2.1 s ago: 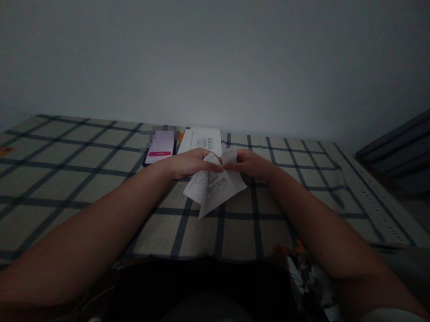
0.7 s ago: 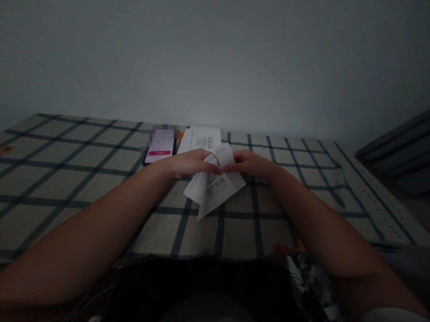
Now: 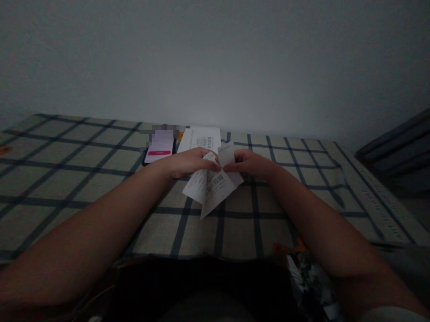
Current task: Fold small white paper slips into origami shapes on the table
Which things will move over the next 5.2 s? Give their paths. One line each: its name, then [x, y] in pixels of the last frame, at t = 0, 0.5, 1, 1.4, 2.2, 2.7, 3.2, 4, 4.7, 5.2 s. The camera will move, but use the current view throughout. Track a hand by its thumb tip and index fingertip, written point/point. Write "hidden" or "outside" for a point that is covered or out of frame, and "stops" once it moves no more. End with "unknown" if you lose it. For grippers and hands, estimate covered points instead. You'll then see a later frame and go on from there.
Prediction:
printed white paper slip: [212, 183] [212, 184] [212, 183] [222, 153] [215, 163] [215, 166] [214, 167] [214, 163] [214, 164] [213, 160]
left hand: [221, 171]/[222, 169] [220, 173]/[223, 171] [222, 169]/[223, 166] [206, 128]/[214, 135] [222, 159]/[224, 156] [222, 164]/[223, 165] [221, 165]/[222, 166] [221, 161]/[222, 158] [222, 162]/[222, 161] [221, 158]/[222, 156]
right hand: [225, 172]/[220, 169] [222, 172]/[216, 168] [224, 171]/[218, 166] [231, 148]/[227, 145] [224, 156]/[221, 152] [223, 163]/[220, 157] stops

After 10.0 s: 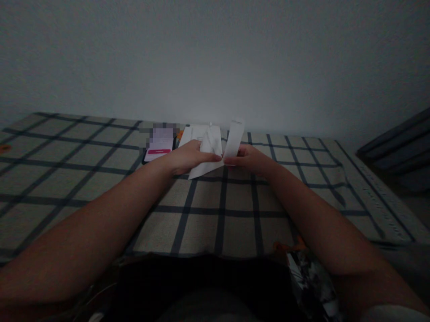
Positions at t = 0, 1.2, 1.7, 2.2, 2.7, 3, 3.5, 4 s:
printed white paper slip: [210, 153] [211, 150] [218, 146] [215, 153] [214, 157] [213, 163] stops
narrow white paper strip: [234, 141] [230, 138] [238, 129] [237, 131] [232, 133] [231, 133] [229, 135] [233, 134]
left hand: [221, 159]/[221, 152] [223, 153]/[222, 142] [226, 158]/[226, 137] [222, 152]/[220, 132] [223, 155]/[221, 151] [222, 155]/[219, 154] stops
right hand: [224, 163]/[221, 159] [225, 161]/[223, 159] [226, 155]/[224, 152] [225, 153]/[227, 156] [224, 154]/[225, 155] stops

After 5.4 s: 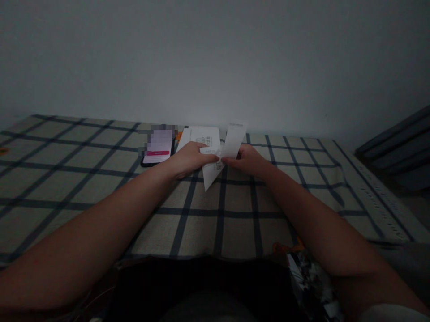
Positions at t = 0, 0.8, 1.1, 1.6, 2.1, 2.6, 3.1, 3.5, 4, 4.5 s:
printed white paper slip: [211, 165] [211, 165] [211, 164] [208, 143] [208, 139] [209, 134] [223, 136] [219, 137] [216, 135] [216, 141]
narrow white paper strip: [233, 141] [237, 143] [237, 142] [240, 134] [235, 144] [248, 140] [248, 137] stops
left hand: [219, 159]/[217, 155] [219, 159]/[216, 155] [217, 157]/[215, 154] [210, 143]/[209, 141] [201, 141]/[203, 135] [205, 140]/[205, 137] [211, 142]/[213, 142] [205, 141]/[207, 136] [202, 140]/[201, 137] [221, 150]/[213, 136]
right hand: [223, 161]/[221, 156] [224, 160]/[221, 154] [224, 159]/[223, 156] [231, 155]/[231, 152] [245, 151]/[244, 137] [244, 139]/[243, 136] [242, 132]/[239, 139] [240, 139]/[236, 139] [228, 149]/[226, 146] [228, 154]/[225, 154]

